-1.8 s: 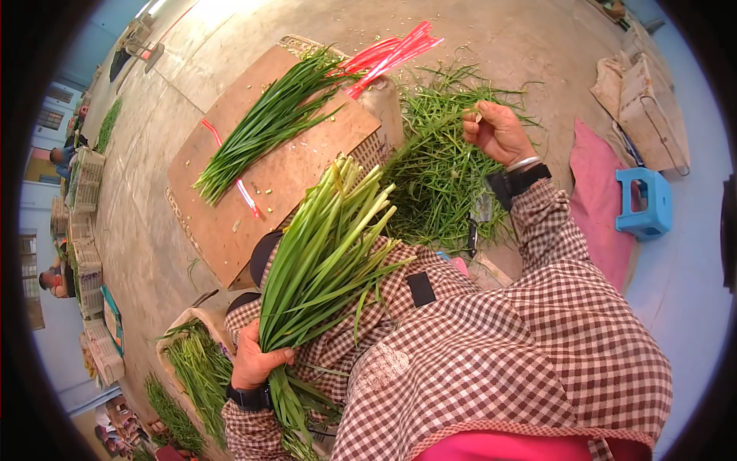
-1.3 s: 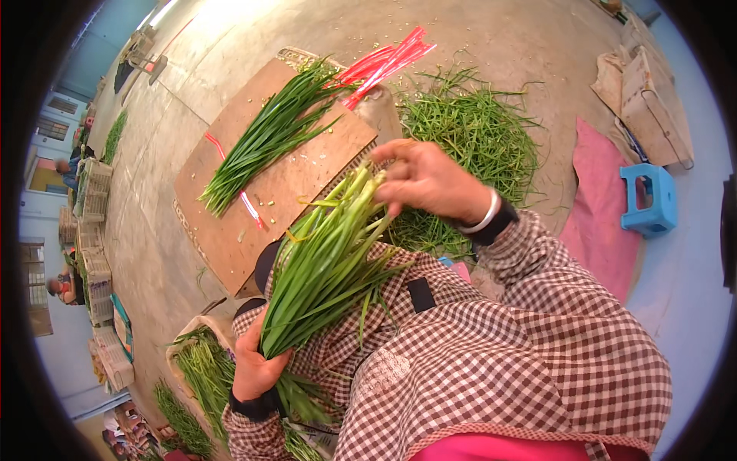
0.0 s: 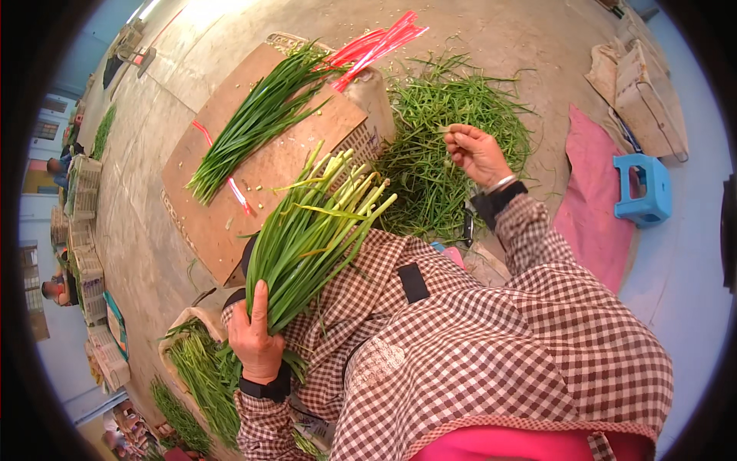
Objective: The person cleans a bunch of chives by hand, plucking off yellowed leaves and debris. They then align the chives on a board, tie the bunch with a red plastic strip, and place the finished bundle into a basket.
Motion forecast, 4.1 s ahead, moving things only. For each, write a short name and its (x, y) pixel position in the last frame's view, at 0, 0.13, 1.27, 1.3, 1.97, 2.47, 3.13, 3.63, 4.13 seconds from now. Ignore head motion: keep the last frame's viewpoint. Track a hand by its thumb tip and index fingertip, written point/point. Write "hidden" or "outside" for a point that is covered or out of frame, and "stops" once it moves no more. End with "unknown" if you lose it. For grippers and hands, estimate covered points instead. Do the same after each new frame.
right hand: (455, 136)/(448, 130) (467, 157)/(472, 150) (365, 217)/(360, 205) (366, 213)/(361, 204) (382, 167)/(382, 175) (364, 196)/(371, 198) (437, 146)/(442, 144) (335, 214)/(335, 211) (444, 152)/(445, 145)

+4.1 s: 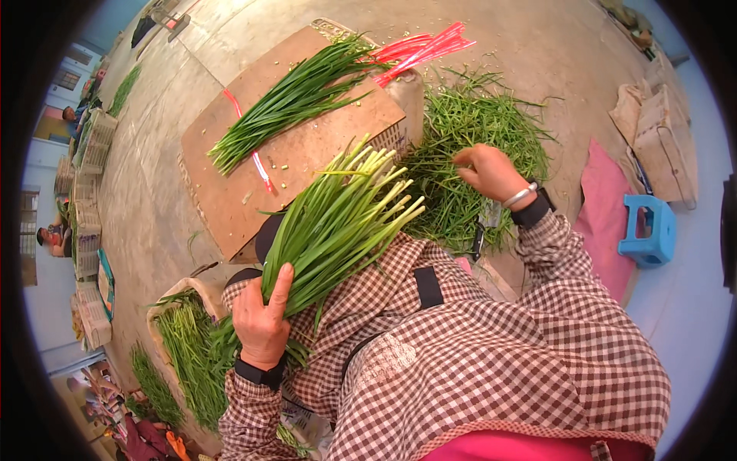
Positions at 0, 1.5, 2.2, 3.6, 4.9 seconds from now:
bunch of green chives: (317, 248) (321, 272) (329, 255) stops
left hand: (268, 294)/(287, 262) (289, 302)/(310, 269) (290, 299)/(310, 269) (287, 300)/(311, 273) (275, 308)/(293, 278)
right hand: (470, 163)/(471, 156) (336, 215)/(347, 206) (472, 152)/(475, 150) (363, 183)/(371, 179) (490, 143)/(490, 149)

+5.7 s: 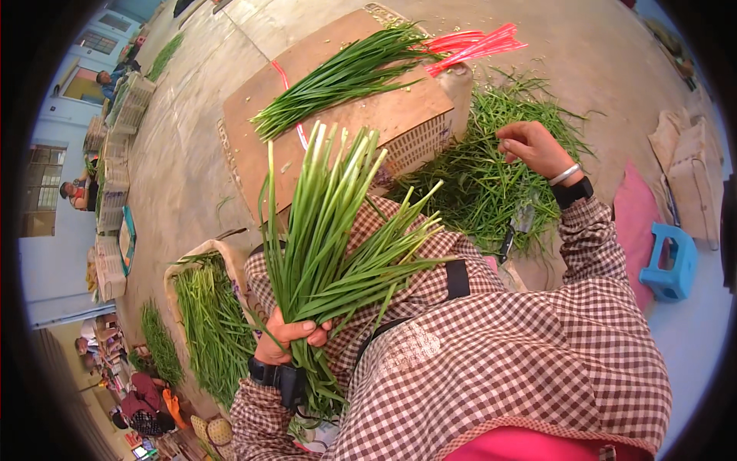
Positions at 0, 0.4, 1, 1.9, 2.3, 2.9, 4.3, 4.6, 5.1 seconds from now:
bunch of green chives: (320, 265) (317, 266) (320, 260) (330, 258) (335, 258) (334, 254) (331, 260) (326, 261) (331, 263)
left hand: (311, 322)/(321, 299) (313, 325)/(329, 309) (316, 313)/(334, 291) (331, 316)/(334, 293) (340, 316)/(337, 297) (341, 316)/(338, 295) stops
right hand: (504, 140)/(497, 134) (362, 206)/(366, 192) (396, 256)/(403, 258) (369, 191)/(374, 183) (371, 197)/(376, 190) (494, 158)/(501, 155) (358, 234)/(365, 230) (350, 234)/(349, 228) (346, 215)/(351, 205)

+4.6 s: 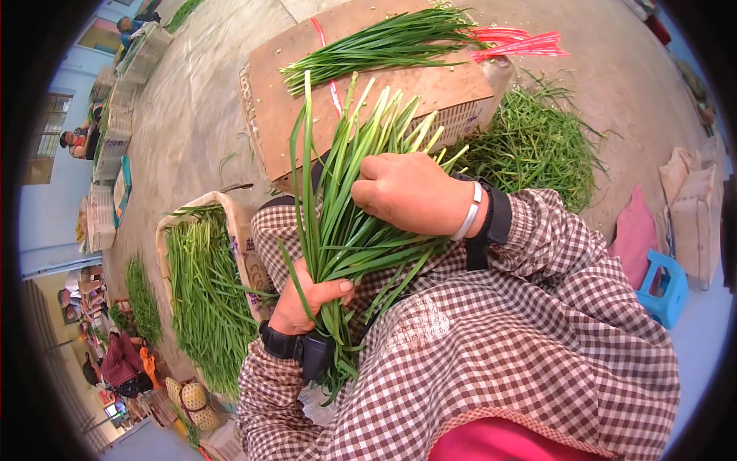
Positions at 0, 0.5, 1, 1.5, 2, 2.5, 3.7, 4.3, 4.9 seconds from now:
bunch of green chives: (341, 225) (347, 227) (345, 222) (327, 217) (328, 213) (325, 215) (329, 219) (327, 223) (323, 229)
left hand: (351, 282)/(352, 261) (351, 281)/(351, 261) (333, 277)/(342, 252) (314, 271)/(329, 255) (314, 272)/(325, 255) (311, 269)/(324, 253) (321, 271)/(331, 246) (312, 280)/(338, 268) (326, 289)/(342, 254)
right hand: (372, 199)/(372, 193) (372, 180)/(378, 170) (442, 136)/(440, 139) (441, 209)/(431, 195) (457, 177)/(455, 173) (508, 174)/(503, 166) (459, 148)/(459, 163) (405, 60)/(412, 75) (344, 162)/(331, 151)

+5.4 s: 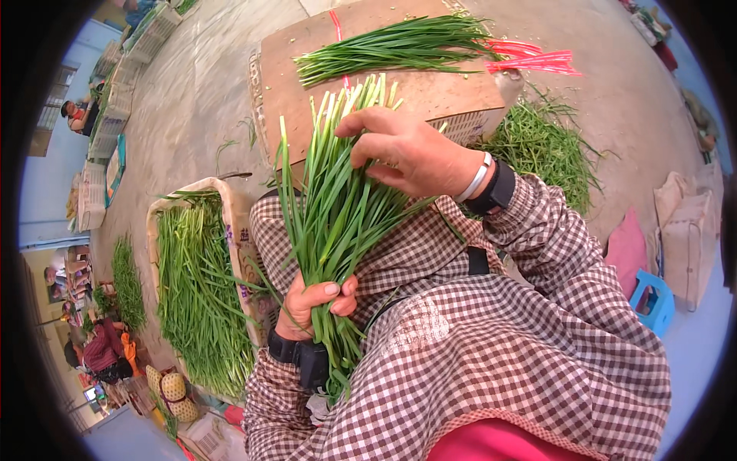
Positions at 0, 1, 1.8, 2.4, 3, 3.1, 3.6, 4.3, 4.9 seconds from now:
bunch of green chives: (332, 221) (335, 214) (337, 205) (331, 208) (336, 204) (337, 203) (333, 206) (327, 209) (327, 222)
left hand: (331, 283)/(345, 253) (320, 278)/(341, 264) (310, 274)/(335, 257) (309, 273)/(333, 257) (316, 274)/(335, 253) (316, 274)/(335, 254) (314, 277)/(330, 258) (311, 278)/(331, 259) (311, 295)/(338, 262)
right hand: (371, 166)/(364, 157) (439, 59)/(440, 60) (430, 115)/(425, 113) (398, 87)/(399, 101) (374, 103)/(385, 117) (376, 104)/(387, 117) (553, 89)/(543, 90) (434, 159)/(427, 161) (432, 64)/(426, 61)

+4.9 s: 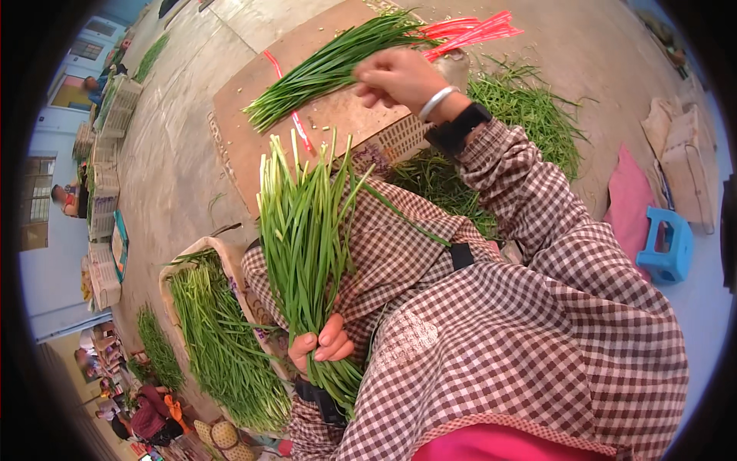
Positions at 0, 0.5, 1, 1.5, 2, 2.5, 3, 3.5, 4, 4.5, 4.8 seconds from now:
bunch of green chives: (306, 259) (305, 258) (307, 259) (314, 245) (321, 211) (323, 208) (293, 197) (285, 131) (226, 207) (231, 44) (283, 43)
left hand: (308, 328)/(326, 293) (310, 326)/(327, 293) (312, 325)/(334, 289) (334, 324)/(330, 302) (289, 296)/(267, 243) (299, 290)/(281, 230) (232, 299)/(207, 258) (320, 217)/(357, 163) (243, 209)/(255, 152) (295, 96)/(279, 70) (328, 107)/(294, 65)
right hand: (360, 79)/(356, 77) (348, 156)/(348, 161) (431, 98)/(430, 96) (389, 161)/(347, 141) (411, 120)/(340, 115) (358, 114)/(335, 107) (389, 55)/(386, 60) (324, 56)/(333, 50) (346, 259)/(299, 253) (259, 118)/(248, 44) (287, 120)/(273, 70)

